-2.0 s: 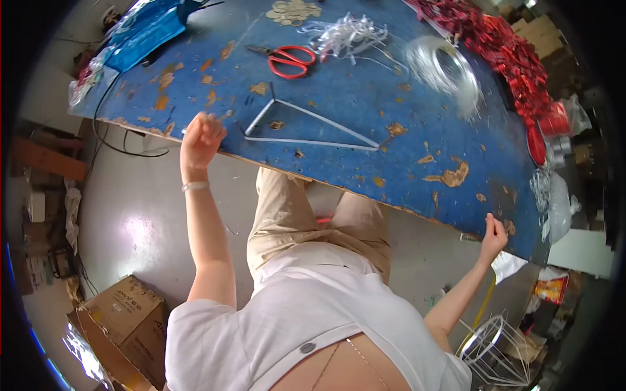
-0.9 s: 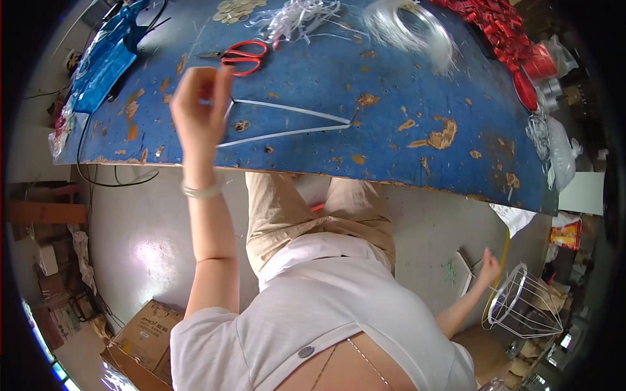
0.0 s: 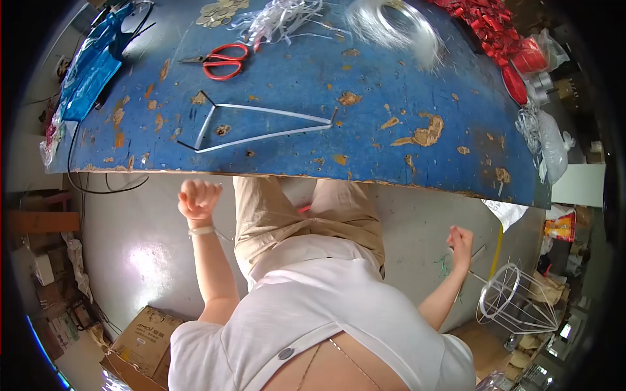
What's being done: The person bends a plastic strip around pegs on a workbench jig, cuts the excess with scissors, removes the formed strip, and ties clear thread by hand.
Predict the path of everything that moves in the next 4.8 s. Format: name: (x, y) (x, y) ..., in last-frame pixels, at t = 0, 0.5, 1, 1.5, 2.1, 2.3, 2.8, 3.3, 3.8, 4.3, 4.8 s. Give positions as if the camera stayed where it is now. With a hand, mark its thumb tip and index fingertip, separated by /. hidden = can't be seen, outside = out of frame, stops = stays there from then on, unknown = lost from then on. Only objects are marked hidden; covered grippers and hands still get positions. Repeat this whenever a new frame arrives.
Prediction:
clear thread strand: hidden (171, 89) hidden hidden hidden (182, 176) (201, 84) (202, 107) (204, 133) (208, 163) (192, 84)
left hand: (179, 194)/(190, 206) (168, 85)/(176, 93) (208, 103)/(201, 106) (402, 209)/(401, 204) (198, 201)/(210, 206) (137, 181)/(152, 190) (197, 82)/(194, 86) (195, 92)/(183, 99) (387, 268)/(379, 265) (144, 179)/(156, 185) (190, 84)/(189, 93)
right hand: (451, 227)/(450, 241) (448, 110)/(447, 116) (475, 184)/(476, 190) (459, 316)/(455, 319) (477, 240)/(476, 241) (460, 173)/(463, 174) (466, 121)/(468, 127) (477, 261)/(475, 266) (462, 302)/(460, 305) (465, 184)/(465, 186) (462, 106)/(462, 111)

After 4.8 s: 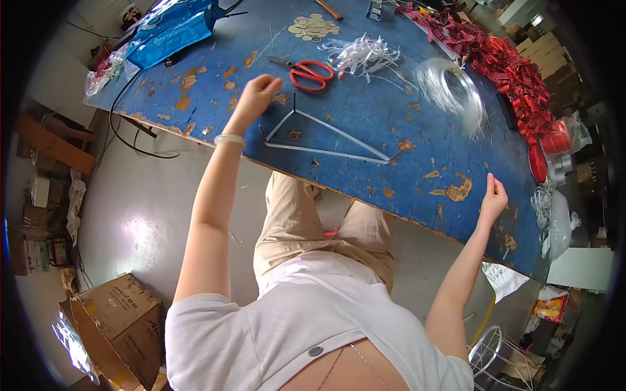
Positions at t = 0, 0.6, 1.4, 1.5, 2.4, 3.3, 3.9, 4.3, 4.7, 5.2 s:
clear thread strand: (283, 83) (276, 111) (266, 158) (264, 165) hidden hidden (258, 171) (283, 84) (268, 82) (280, 78)
left hand: (279, 82)/(274, 89) (285, 74)/(273, 77) (244, 171)/(244, 183) (222, 155)/(226, 167) (297, 99)/(288, 101) (430, 278)/(437, 267) (217, 168)/(225, 174) (280, 81)/(276, 89) (257, 77)/(251, 90) (245, 70)/(245, 83)
right hand: (491, 174)/(490, 178) (476, 295)/(473, 303) (460, 291)/(457, 305) (467, 269)/(465, 278) (479, 209)/(480, 213) (447, 363)/(444, 365) (468, 247)/(469, 250) (485, 176)/(485, 181) (517, 182)/(518, 183) (545, 197)/(544, 194)

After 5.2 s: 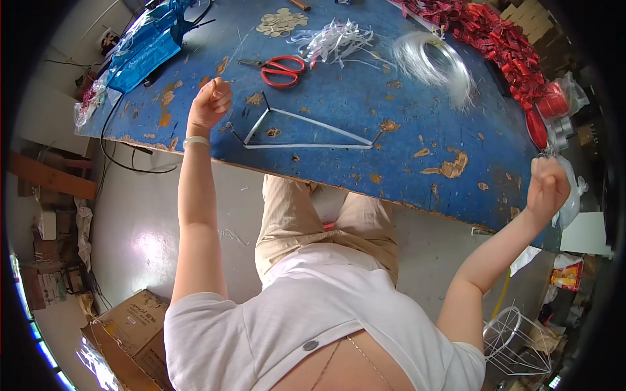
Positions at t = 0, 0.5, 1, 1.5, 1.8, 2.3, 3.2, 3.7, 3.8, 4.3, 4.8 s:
clear thread strand: (233, 83) hidden hidden hidden hidden hidden hidden hidden hidden (229, 161) (258, 97)
left hand: (211, 79)/(213, 91) (265, 94)/(256, 97) (308, 108)/(297, 103) (424, 279)/(416, 284) (243, 180)/(248, 190) (243, 80)/(244, 89) (356, 161)/(353, 157) (307, 225)/(304, 231) (268, 214)/(271, 222) (198, 164)/(209, 170) (251, 94)/(247, 97)
right hand: (544, 164)/(543, 161) (473, 153)/(479, 161) (469, 292)/(469, 293) (472, 320)/(462, 328) (471, 275)/(465, 281) (466, 138)/(468, 142) (472, 335)/(469, 340) (481, 294)/(482, 297) (475, 266)/(478, 270) (447, 192)/(453, 196) (434, 116)/(441, 126)

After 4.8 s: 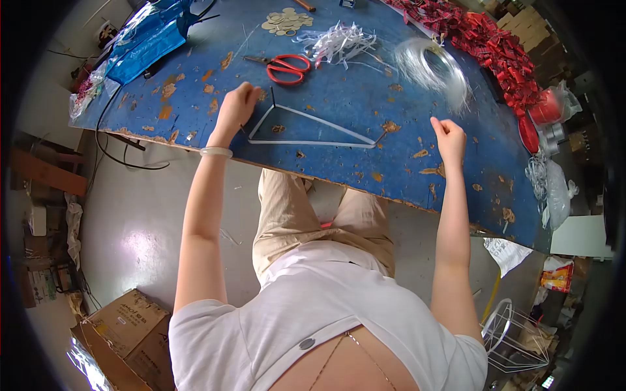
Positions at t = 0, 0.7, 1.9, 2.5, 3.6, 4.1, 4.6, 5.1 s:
clear thread strand: (264, 93) hidden hidden hidden (258, 163) (237, 94) hidden hidden
left hand: (257, 90)/(252, 93) (261, 129)/(238, 127) (333, 129)/(324, 125) (326, 145)/(320, 141) (233, 161)/(237, 172) (234, 92)/(236, 102) (258, 90)/(249, 92) (328, 155)/(321, 139)
right hand: (434, 119)/(439, 129) (450, 168)/(454, 178) (449, 172)/(453, 183) (439, 221)/(442, 231) (441, 195)/(442, 194) (368, 68)/(374, 72) (410, 144)/(418, 151) (416, 160)/(421, 171)

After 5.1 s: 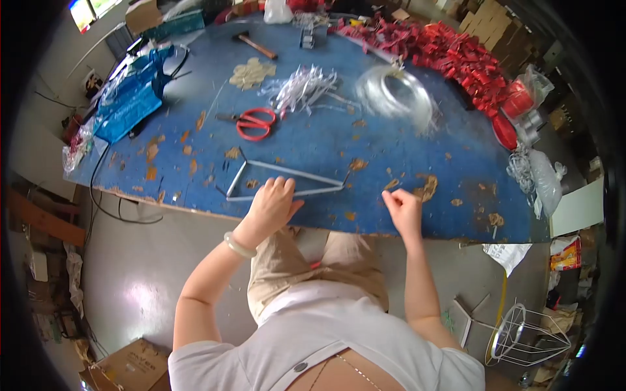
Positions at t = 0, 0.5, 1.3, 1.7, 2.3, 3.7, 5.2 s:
left hand: (299, 203)/(290, 189) (292, 203)/(286, 194) (291, 202)/(287, 196) (292, 200)/(284, 197) (298, 194)/(294, 196) (327, 182)/(311, 192) (322, 181)/(310, 195)
right hand: (385, 192)/(393, 202) (388, 195)/(395, 205) (388, 195)/(395, 206) (387, 195)/(396, 206) (387, 194)/(393, 206) (397, 225)/(401, 232) (338, 117)/(341, 117)

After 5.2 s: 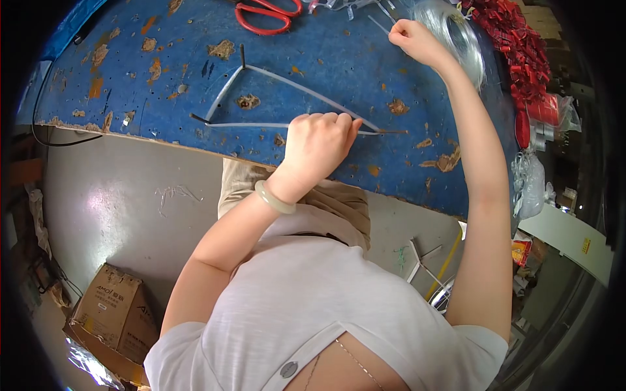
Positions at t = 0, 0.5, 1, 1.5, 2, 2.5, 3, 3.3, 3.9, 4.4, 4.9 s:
white twist tie: (379, 25) (438, 80) (369, 160) (359, 157) (353, 145) stops
left hand: (358, 121)/(337, 138) (360, 123)/(337, 136) (357, 129)/(345, 137) (349, 120)/(345, 131) (348, 115)/(350, 120) (351, 119)/(342, 109) (336, 129)/(337, 124) (356, 126)/(346, 127) (364, 128)/(354, 126) (366, 128)/(363, 122) (366, 132)/(368, 130)
right hand: (390, 37)/(391, 38) (433, 63)/(429, 57) (377, 171)/(373, 165) (367, 163)/(363, 161) (357, 149)/(353, 143) (358, 151)/(354, 146) (358, 150)/(354, 143) (357, 149)/(354, 141) (358, 151)/(355, 145) (358, 150)/(361, 137) (362, 153)/(358, 144)

